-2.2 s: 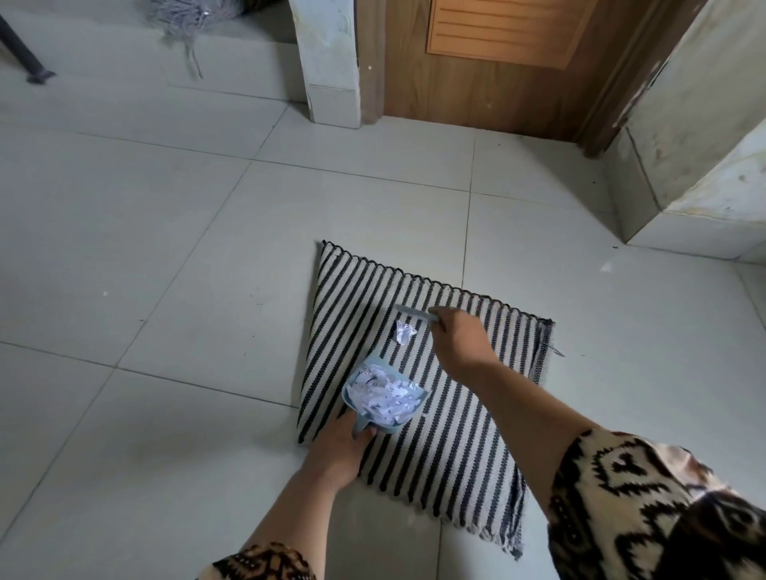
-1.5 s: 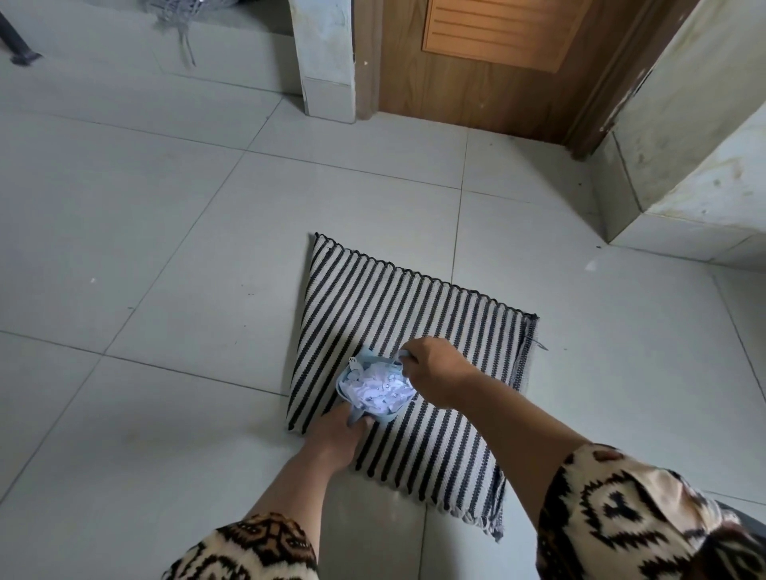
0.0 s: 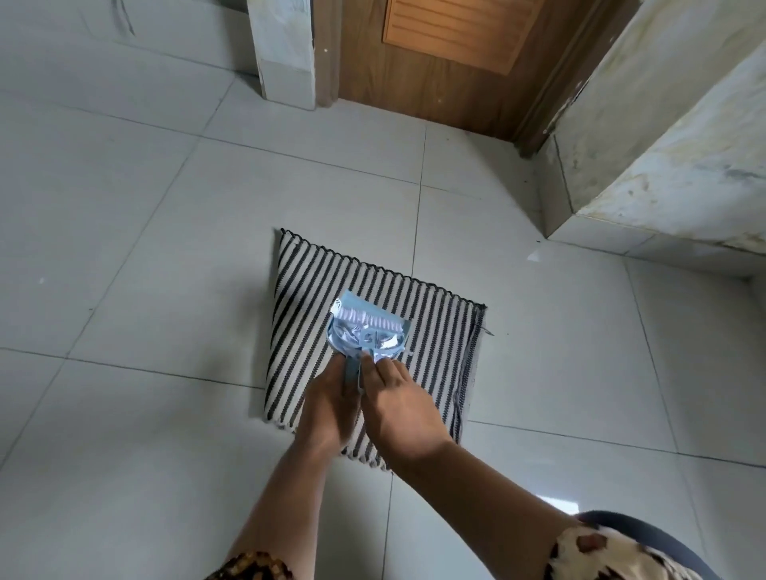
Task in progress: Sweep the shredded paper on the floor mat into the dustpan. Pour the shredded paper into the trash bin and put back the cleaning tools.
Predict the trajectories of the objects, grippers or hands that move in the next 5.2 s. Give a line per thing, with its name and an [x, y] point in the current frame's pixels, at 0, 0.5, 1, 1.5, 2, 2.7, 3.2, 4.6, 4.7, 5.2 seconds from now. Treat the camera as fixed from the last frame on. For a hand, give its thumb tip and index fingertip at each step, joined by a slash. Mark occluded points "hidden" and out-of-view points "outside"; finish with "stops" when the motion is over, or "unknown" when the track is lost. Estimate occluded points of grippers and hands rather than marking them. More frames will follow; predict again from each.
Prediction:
light blue dustpan: [365, 330] [619, 29] hidden hidden hidden hidden hidden hidden hidden hidden
small blue hand brush: [367, 329] [614, 32] hidden hidden hidden hidden hidden hidden hidden hidden
shredded white paper: [365, 338] [414, 326] outside hidden hidden hidden hidden hidden hidden hidden

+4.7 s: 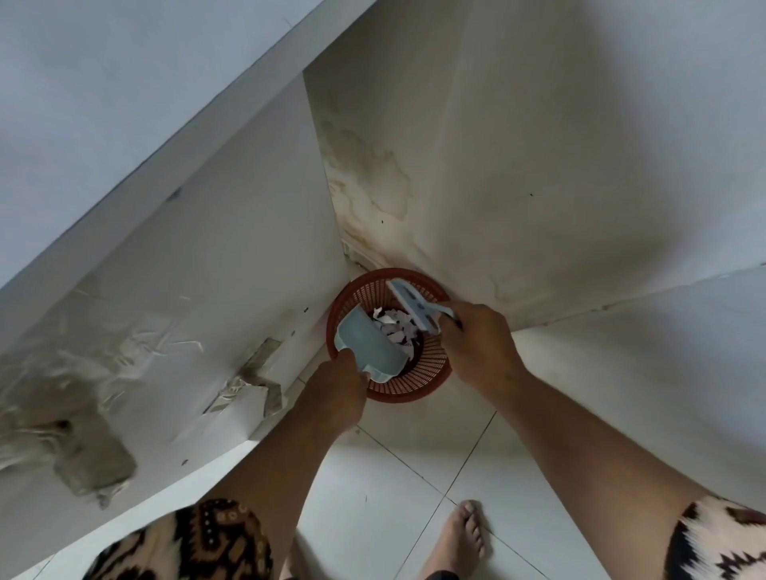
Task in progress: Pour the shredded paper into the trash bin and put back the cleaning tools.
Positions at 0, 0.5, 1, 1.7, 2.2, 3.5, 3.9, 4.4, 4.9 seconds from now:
light blue dustpan: [370, 346] [372, 350] [357, 342] [434, 446] [486, 477] [473, 449] [471, 448] [462, 438] [464, 435]
small blue hand brush: [416, 306] [422, 337] [386, 340] [472, 447] [503, 481] [485, 458] [481, 439] [475, 429] [479, 423]
left hand: [366, 367]/[355, 367] [363, 372]/[356, 367] [359, 375]/[348, 373] [399, 461]/[403, 468] [446, 474]/[464, 480] [451, 436]/[449, 431] [451, 449]/[441, 436] [436, 413]/[438, 412] [434, 415]/[433, 412]
right hand: [447, 312]/[440, 325] [452, 343]/[441, 355] [437, 320]/[429, 330] [530, 467]/[536, 486] [525, 487]/[520, 479] [493, 447]/[495, 450] [489, 427]/[490, 431] [485, 416]/[483, 422] [486, 406]/[494, 418]

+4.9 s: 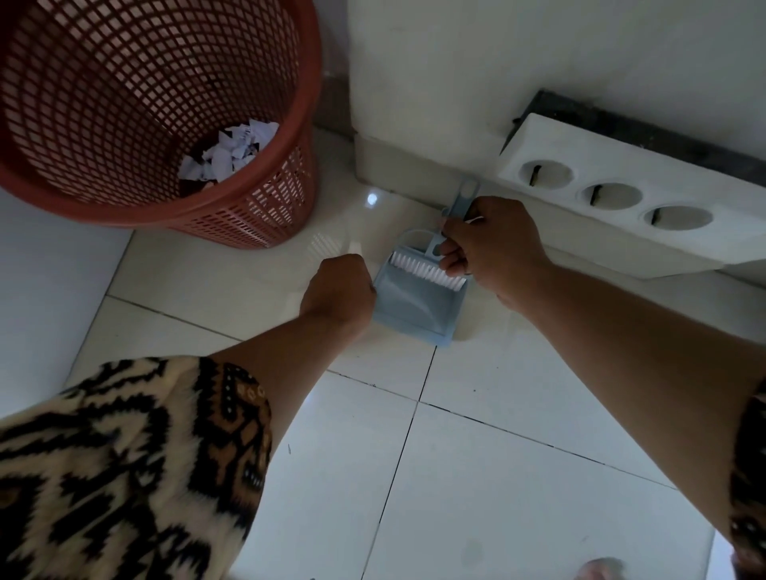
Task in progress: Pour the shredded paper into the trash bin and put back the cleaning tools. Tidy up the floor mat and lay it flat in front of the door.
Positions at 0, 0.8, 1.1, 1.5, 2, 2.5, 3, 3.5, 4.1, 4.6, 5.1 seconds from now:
light blue dustpan: [420, 294] [434, 302] [434, 302] hidden hidden hidden hidden hidden hidden hidden hidden
small blue hand brush: [436, 257] [475, 233] [475, 233] hidden hidden hidden hidden hidden hidden hidden hidden
left hand: [364, 281]/[363, 280] [322, 269]/[333, 230] unknown
right hand: [442, 225]/[459, 234] [603, 229]/[575, 206] unknown

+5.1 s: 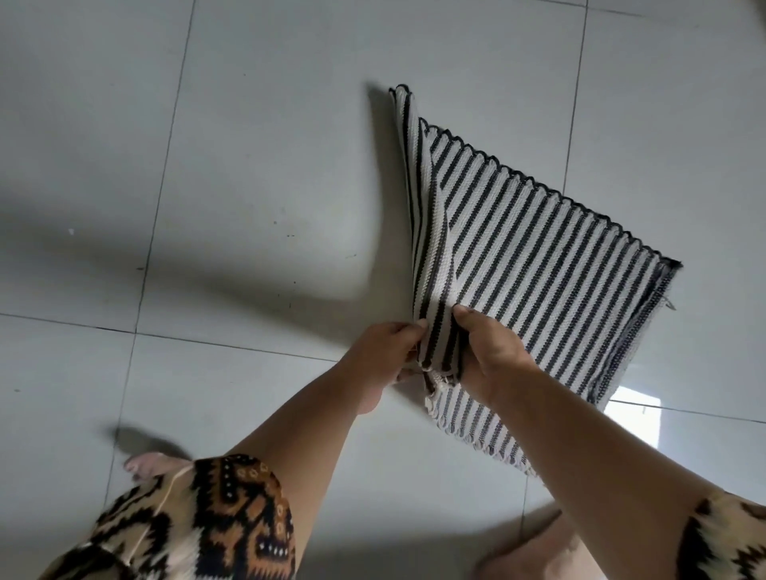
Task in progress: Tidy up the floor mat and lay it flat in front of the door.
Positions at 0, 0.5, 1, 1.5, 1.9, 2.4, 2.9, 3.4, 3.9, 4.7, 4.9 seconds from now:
black and white striped floor mat: [521, 299] [518, 290] [514, 290] [491, 291] [466, 271] [469, 226] [487, 131] [525, 25] [523, 30] [510, 34] [552, 46]
left hand: [426, 323]/[436, 337] [407, 309]/[400, 309] [376, 304]/[356, 275] [294, 278]/[289, 263] [398, 335]/[396, 286] [399, 298]/[378, 237] [455, 178]/[415, 128] [498, 37]/outside [504, 16]/outside outside outside
right hand: [458, 315]/[438, 319] [425, 279]/[421, 290] [410, 281]/[388, 284] [381, 300]/[387, 263] [423, 349]/[449, 295] [464, 325]/[518, 266] [512, 194]/[553, 116] [556, 47]/outside [568, 18]/outside outside outside

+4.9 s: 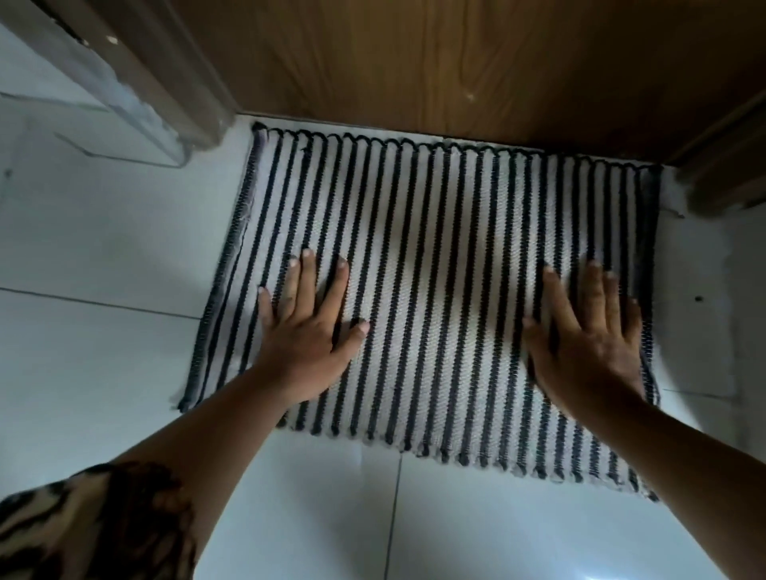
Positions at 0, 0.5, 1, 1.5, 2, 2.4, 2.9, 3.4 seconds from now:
black and white striped floor mat: [437, 297] [439, 293] [433, 292] [421, 293] [418, 292] [403, 294] [402, 298] [413, 311]
left hand: [367, 321]/[341, 259] [370, 231]/[350, 187] [358, 220]/[322, 175] [331, 231]/[284, 190] [364, 280]/[323, 233] [282, 311]/[252, 264] [310, 404]/[298, 339] [279, 390]/[268, 333]
right hand: [534, 316]/[558, 265] [480, 311]/[503, 260] [480, 312]/[505, 258] [378, 241]/[378, 199] [403, 299]/[429, 250] [531, 318]/[556, 273] [432, 407]/[446, 354] [576, 412]/[604, 367]

